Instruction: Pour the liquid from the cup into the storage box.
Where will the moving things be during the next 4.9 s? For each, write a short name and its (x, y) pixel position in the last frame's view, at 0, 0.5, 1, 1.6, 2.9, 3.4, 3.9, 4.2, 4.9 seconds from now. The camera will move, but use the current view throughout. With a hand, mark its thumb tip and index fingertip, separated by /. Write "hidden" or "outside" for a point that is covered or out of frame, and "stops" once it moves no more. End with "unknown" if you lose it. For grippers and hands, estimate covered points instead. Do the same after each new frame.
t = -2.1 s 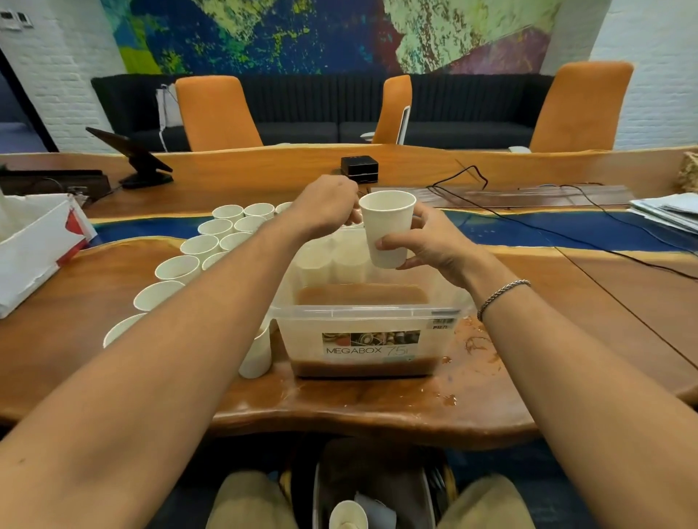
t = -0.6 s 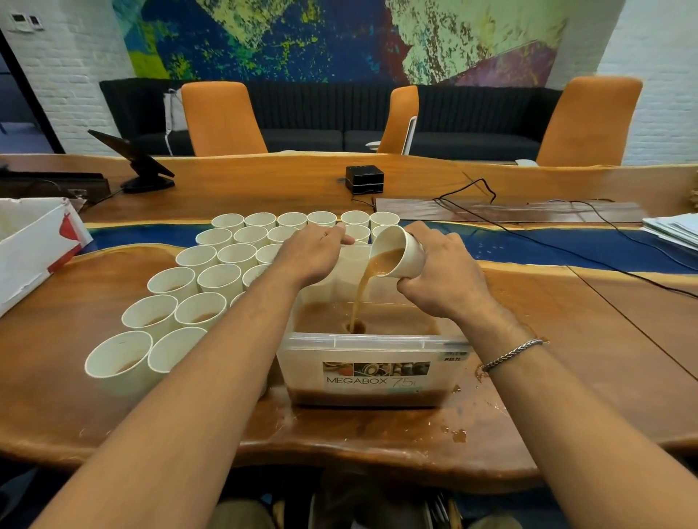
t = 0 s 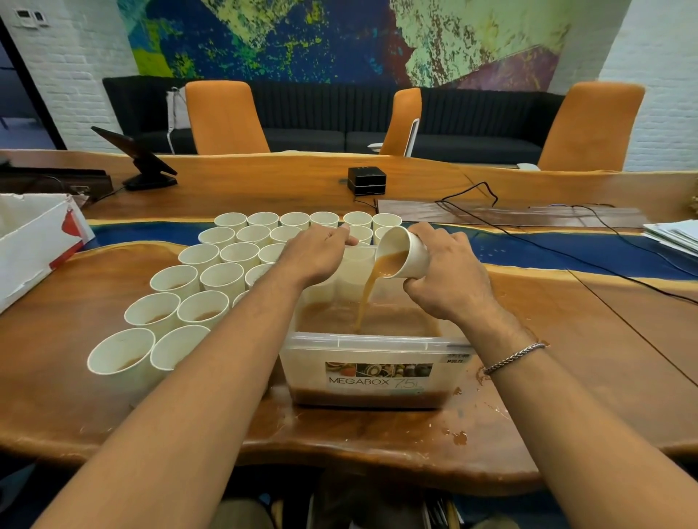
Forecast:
white paper cup: (401, 253) (401, 255) (401, 256) (400, 259) (401, 261) (547, 233) (552, 338) (549, 348) (533, 338)
left hand: (341, 224)/(357, 241) (342, 223)/(357, 240) (344, 224)/(358, 241) (346, 224)/(359, 241) (349, 223)/(364, 236) (515, 197)/(526, 197) (518, 295)/(519, 304) (517, 302)/(518, 313) (389, 230)/(383, 224)
right hand: (405, 280)/(408, 231) (404, 280)/(408, 228) (406, 281)/(406, 228) (408, 279)/(404, 228) (387, 291)/(411, 244) (498, 234)/(531, 205) (515, 352)/(536, 300) (511, 361)/(534, 297) (427, 237)/(432, 246)

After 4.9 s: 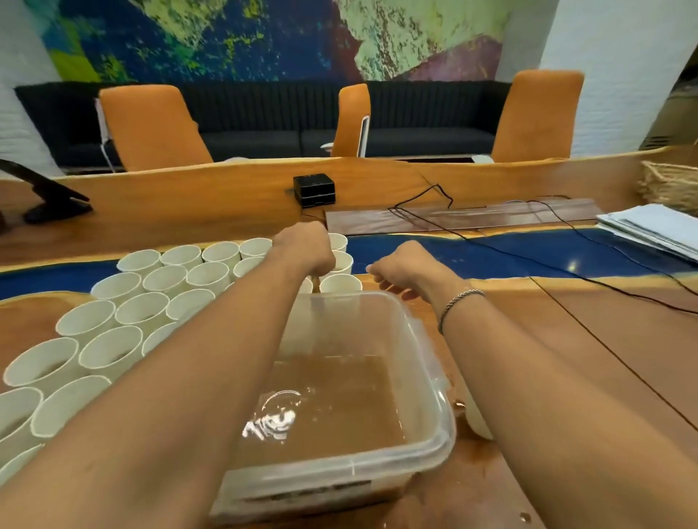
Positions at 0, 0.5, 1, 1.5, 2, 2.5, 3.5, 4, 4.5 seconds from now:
white paper cup: (340, 292) (348, 293) (367, 236) (357, 237) (325, 314) (324, 312) (327, 317) stops
left hand: (327, 262)/(320, 255) (335, 282)/(326, 262) (344, 203)/(348, 209) (329, 178)/(327, 184) (268, 280)/(273, 300) (261, 293)/(274, 296) (257, 297)/(272, 292) stops
right hand: (371, 268)/(378, 278) (362, 287)/(366, 292) (391, 204)/(387, 217) (322, 261)/(349, 207) (296, 364)/(321, 287) (312, 366)/(325, 300) (331, 362)/(329, 293) (339, 354)/(332, 288) (338, 356)/(331, 288)

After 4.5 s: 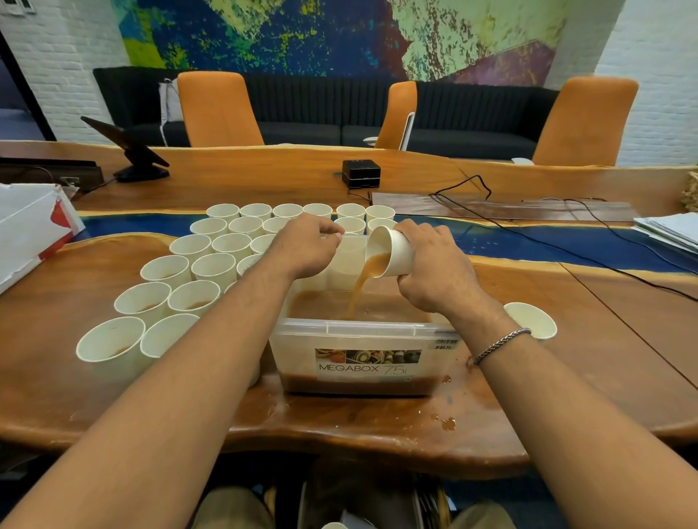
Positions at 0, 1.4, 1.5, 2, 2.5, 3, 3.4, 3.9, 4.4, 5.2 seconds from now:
white paper cup: (389, 252) (389, 251) (388, 251) (392, 233) (390, 245) (535, 236) (554, 283) (533, 313) stops
white paper cup: (378, 222) (378, 222) (378, 222) (378, 222) (378, 222) (378, 222) (378, 222) (378, 222) (378, 222) (393, 236)
left hand: (337, 230)/(345, 229) (336, 232)/(344, 231) (336, 233)/(344, 231) (335, 232)/(344, 230) (348, 205)/(350, 220) (512, 192)/(514, 215) (532, 248)/(542, 243) (486, 218)/(487, 220) (377, 209)/(377, 209) (381, 214)/(377, 209)
right hand: (395, 279)/(394, 226) (404, 272)/(392, 219) (403, 272)/(391, 217) (406, 256)/(395, 205) (366, 275)/(399, 229) (510, 245)/(545, 200) (530, 292)/(563, 263) (485, 244)/(504, 219) (410, 214)/(421, 220) (408, 229)/(406, 229)

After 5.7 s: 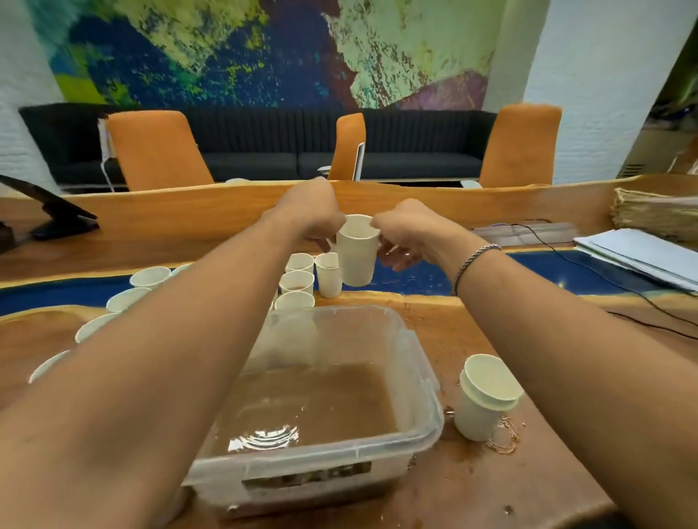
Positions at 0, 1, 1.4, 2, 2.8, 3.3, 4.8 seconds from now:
white paper cup: (358, 250) (336, 317) (325, 327) (327, 336) stops
left hand: (344, 220)/(336, 229) (278, 295)/(290, 299) (279, 307)/(288, 312) (277, 312)/(289, 303) stops
right hand: (369, 222)/(378, 237) (315, 346)/(336, 286) (311, 364)/(321, 305) (320, 376)/(325, 322) (326, 376)/(327, 319) (331, 371)/(329, 312) (339, 363)/(328, 306)

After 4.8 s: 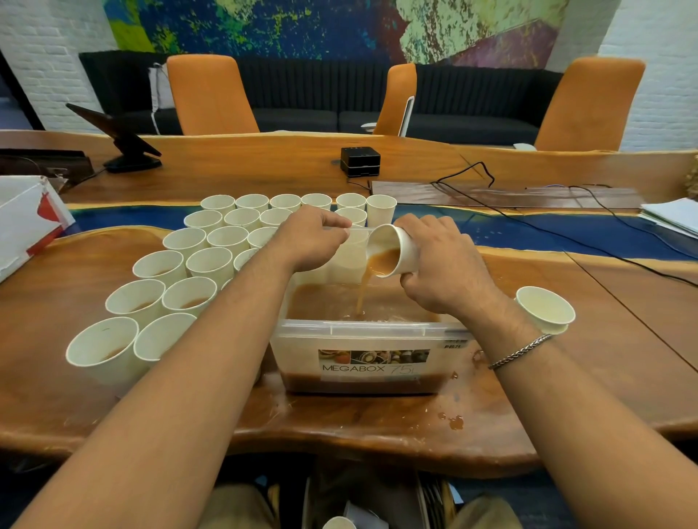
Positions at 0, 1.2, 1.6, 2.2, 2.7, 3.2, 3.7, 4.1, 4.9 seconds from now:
white paper cup: (392, 251) (395, 246) (397, 240) (409, 224) (574, 220) (559, 298) (548, 298) stops
white paper cup: (381, 209) (381, 209) (381, 209) (381, 209) (381, 209) (381, 209) (381, 209) (381, 209) (393, 191)
left hand: (344, 229)/(351, 223) (345, 229)/(352, 224) (344, 228)/(352, 223) (367, 177)/(373, 196) (549, 168)/(547, 170) (557, 235)/(545, 246) (440, 172)/(437, 174) (381, 171)/(383, 174) (380, 171)/(385, 169)
right hand: (399, 276)/(393, 223) (410, 263)/(397, 215) (409, 262)/(398, 208) (391, 248)/(424, 201) (545, 227)/(591, 181) (542, 271)/(585, 237) (441, 169)/(455, 172) (411, 195)/(417, 206) (412, 183)/(408, 193)

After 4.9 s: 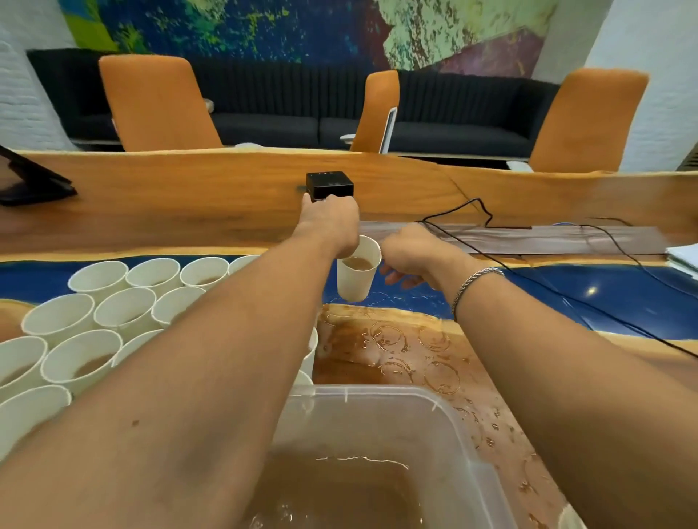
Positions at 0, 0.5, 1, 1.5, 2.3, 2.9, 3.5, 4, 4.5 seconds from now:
white paper cup: (357, 268) (392, 252) outside outside outside outside stops
left hand: (340, 230)/(348, 227) (358, 179)/(360, 172) (248, 330)/(227, 385) (235, 403)/(250, 369) (216, 410)/(248, 366) (207, 416)/(247, 365) (205, 420)/(246, 366) (208, 422)/(247, 366) (212, 418)/(248, 365)
right hand: (386, 250)/(382, 261) (350, 273)/(381, 206) (300, 495)/(344, 373) (302, 527)/(326, 410) outside/(339, 438) (323, 526)/(348, 428) (331, 523)/(353, 421) (332, 519)/(357, 419) (334, 516)/(353, 412)

